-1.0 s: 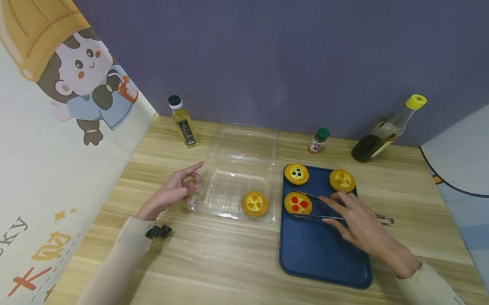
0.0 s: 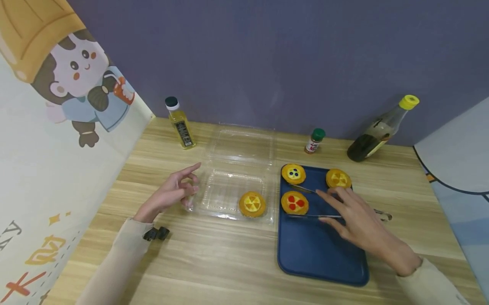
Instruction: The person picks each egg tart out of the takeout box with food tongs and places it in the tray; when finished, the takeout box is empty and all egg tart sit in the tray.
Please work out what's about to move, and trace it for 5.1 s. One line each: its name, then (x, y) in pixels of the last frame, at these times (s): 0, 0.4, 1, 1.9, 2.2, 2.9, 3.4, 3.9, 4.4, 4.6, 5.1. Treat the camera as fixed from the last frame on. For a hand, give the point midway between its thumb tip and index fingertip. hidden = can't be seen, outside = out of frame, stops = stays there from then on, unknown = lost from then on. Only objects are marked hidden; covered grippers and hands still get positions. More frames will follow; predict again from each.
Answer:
metal food tongs: (340, 209) (327, 198) (296, 192) (287, 185) (284, 185) (281, 184) (282, 184) (289, 189) (328, 195) (349, 201) (387, 221)
egg tart with yellow fruit topping: (252, 204) (252, 204) (252, 204) (248, 195) (247, 195) (246, 189) (246, 188) (248, 187) (282, 180) (302, 181) (333, 200)
right hand: (323, 207) (310, 197) (280, 198) (272, 191) (268, 192) (265, 188) (266, 188) (272, 189) (312, 192) (332, 194) (362, 211)

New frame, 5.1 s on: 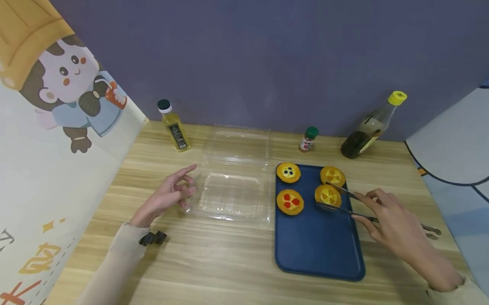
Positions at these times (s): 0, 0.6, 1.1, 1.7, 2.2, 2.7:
metal food tongs: (380, 215) (385, 221) (383, 223) (382, 217) (392, 202) (397, 200)
egg tart with yellow fruit topping: (328, 197) (333, 205) stops
right hand: (356, 207) (359, 215) (361, 216) (360, 208) (383, 194) (390, 192)

